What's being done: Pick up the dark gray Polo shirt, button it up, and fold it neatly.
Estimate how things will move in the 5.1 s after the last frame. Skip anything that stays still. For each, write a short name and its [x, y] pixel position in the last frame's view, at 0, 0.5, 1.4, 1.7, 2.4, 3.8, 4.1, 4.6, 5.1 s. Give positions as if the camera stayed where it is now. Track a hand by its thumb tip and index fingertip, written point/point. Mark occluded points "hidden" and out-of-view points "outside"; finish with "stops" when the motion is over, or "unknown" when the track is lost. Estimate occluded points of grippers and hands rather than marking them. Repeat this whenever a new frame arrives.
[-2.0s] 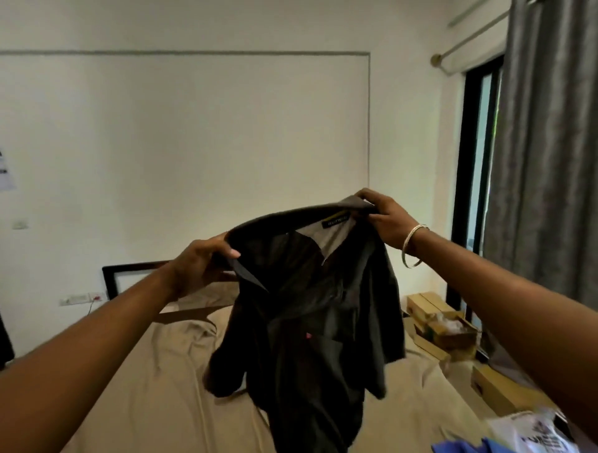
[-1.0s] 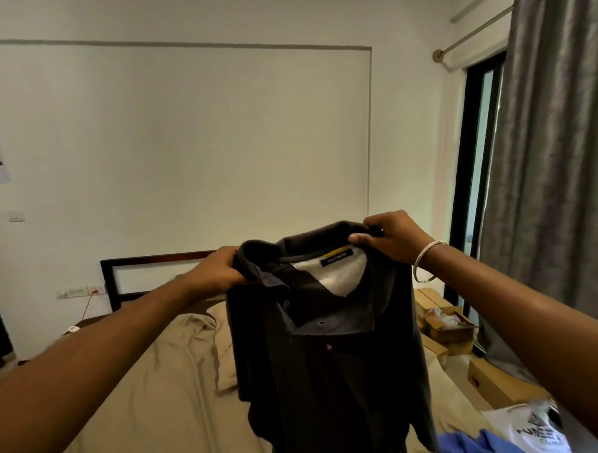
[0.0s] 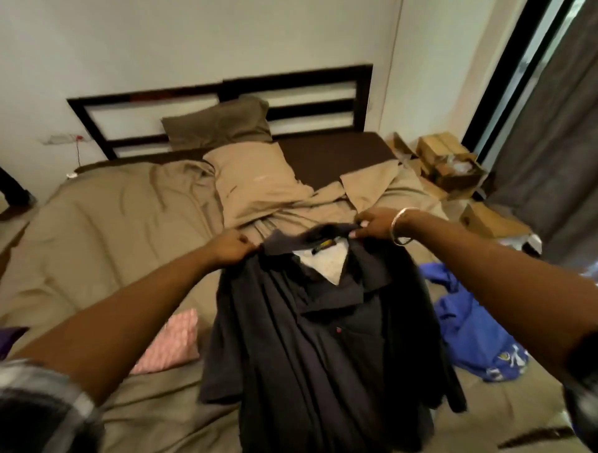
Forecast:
dark gray polo shirt: [327, 360] [329, 386] [322, 373] [320, 370] [322, 375] [322, 368] [323, 366] stops
left hand: [257, 247]/[250, 254] [300, 336]/[299, 333] [307, 329]/[307, 325] [305, 328]/[306, 326] [306, 330]/[306, 325] [306, 311]/[301, 304] [310, 311]/[306, 303] stops
right hand: [351, 238]/[355, 232] [328, 343]/[323, 332] [328, 330]/[322, 326] [315, 328]/[311, 325] [312, 327]/[310, 324] [329, 324]/[333, 310] [336, 315]/[333, 310] [321, 311]/[316, 303] [319, 311]/[315, 306]

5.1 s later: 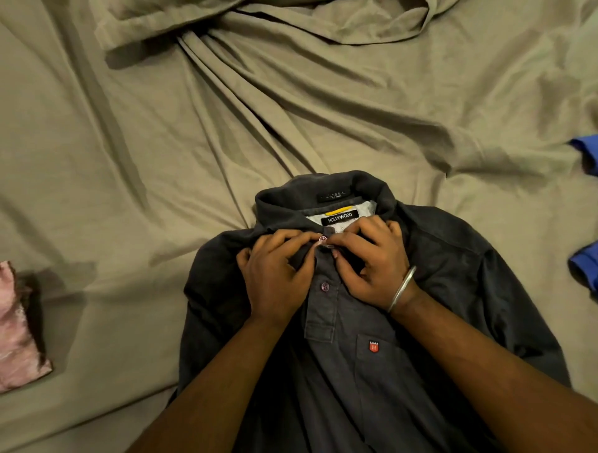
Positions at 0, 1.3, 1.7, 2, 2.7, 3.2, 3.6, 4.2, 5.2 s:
dark gray polo shirt: [344, 374] [343, 382] [343, 381] [343, 381] [344, 378] [346, 370] [358, 380] outside hidden
left hand: [314, 245]/[316, 232] [314, 239]/[315, 232] [330, 248]/[320, 234] [322, 239]/[319, 234] [314, 245]/[315, 241] [315, 240]/[314, 245] [265, 217]/[250, 205] [322, 355]/[313, 266] unknown
right hand: [337, 248]/[329, 237] [326, 240]/[318, 236] [331, 238]/[325, 232] [331, 240]/[329, 231] [335, 235]/[338, 227] [335, 242]/[334, 227] [401, 209]/[393, 189] outside unknown

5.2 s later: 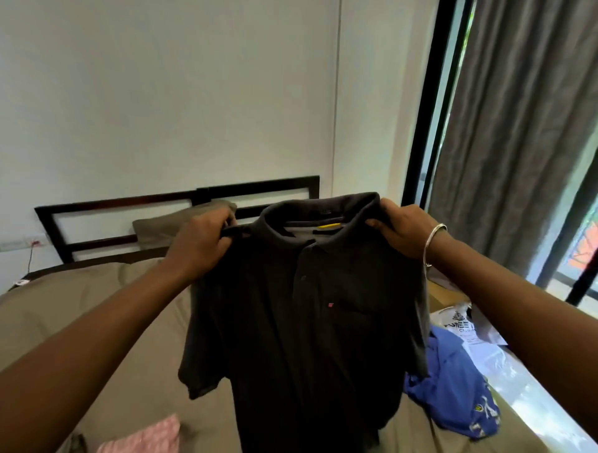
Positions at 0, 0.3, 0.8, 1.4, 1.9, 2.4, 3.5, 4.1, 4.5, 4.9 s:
dark gray polo shirt: [308, 336] [322, 319] [416, 397] outside outside outside [323, 426] [336, 420] [342, 421] [341, 427]
left hand: [229, 235]/[233, 228] [259, 240]/[258, 238] [304, 283]/[284, 289] [316, 415]/[297, 426] [258, 415]/[259, 414] [245, 385]/[240, 382] [367, 369]/[361, 355] [387, 368]/[381, 371] [388, 365]/[381, 367] [394, 375]/[387, 372]
right hand: [368, 219]/[376, 216] [405, 203]/[403, 210] [459, 265]/[463, 267] [444, 359]/[434, 350] [381, 388]/[366, 381] [324, 366]/[325, 356] [376, 351]/[381, 350] [398, 446]/[396, 444] outside outside

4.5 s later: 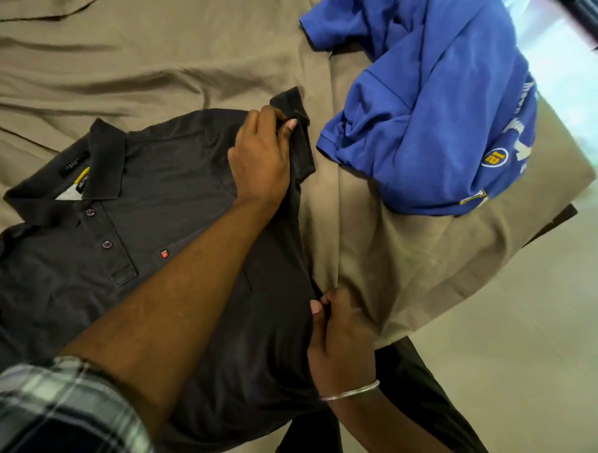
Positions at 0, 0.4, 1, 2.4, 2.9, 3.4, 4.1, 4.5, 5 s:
dark gray polo shirt: [173, 299] [177, 304] [183, 300] [170, 304] [168, 313] [167, 315] [155, 322] [169, 311] [207, 257]
left hand: [288, 117]/[276, 123] [306, 134]/[296, 126] [300, 141]/[287, 139] [177, 289]/[150, 258] [32, 353]/[10, 342] outside outside outside [184, 104]/[192, 122]
right hand: [317, 299]/[322, 304] [344, 342]/[340, 351] [362, 374]/[378, 382] [184, 270]/[190, 223] [197, 268]/[199, 224] [200, 266]/[202, 224] [197, 266]/[199, 224] [181, 276]/[189, 225] [211, 175]/[222, 159]

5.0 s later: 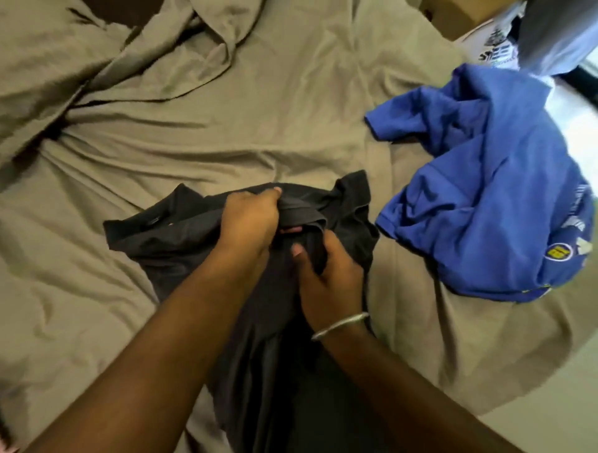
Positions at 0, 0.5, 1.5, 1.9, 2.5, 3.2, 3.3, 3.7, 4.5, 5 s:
dark gray polo shirt: [280, 322] [296, 301] [292, 313] [289, 308] [291, 319] [297, 304] [298, 303] [299, 295] [307, 338] [308, 347]
left hand: [274, 183]/[279, 199] [345, 204]/[333, 186] [323, 267]/[308, 235] [326, 267]/[309, 234] [354, 333]/[350, 321] [376, 319]/[371, 307] [376, 319]/[374, 305] [328, 333]/[319, 306] outside outside
right hand: [293, 246]/[302, 233] [351, 222]/[374, 217] [321, 350]/[328, 355] [310, 388]/[323, 390] outside [417, 449]/[428, 427] [433, 451]/[427, 435] [428, 452]/[431, 440] outside outside

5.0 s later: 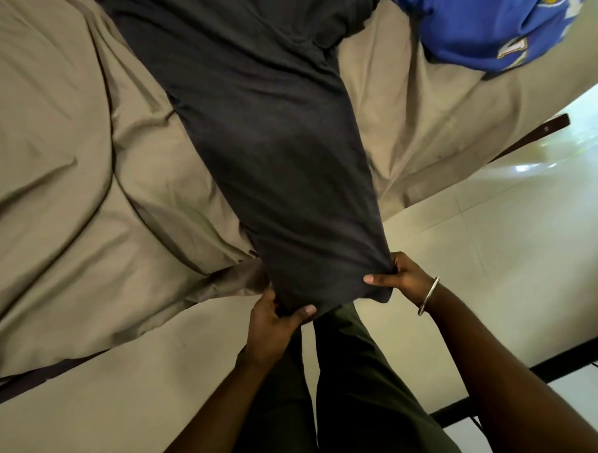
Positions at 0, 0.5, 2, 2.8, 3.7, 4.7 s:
dark gray polo shirt: [266, 126] [262, 104] [232, 85] [241, 92] [241, 97] [245, 115]
left hand: [311, 304]/[297, 281] [275, 271]/[275, 264] [245, 115]/[218, 81] [309, 107]/[333, 69] [290, 99]/[295, 93] [302, 266]/[288, 252]
right hand: [362, 281]/[359, 269] [376, 211]/[384, 200] [219, 51]/[202, 43] [340, 170]/[355, 162] [363, 260]/[368, 251] [352, 236]/[359, 236]

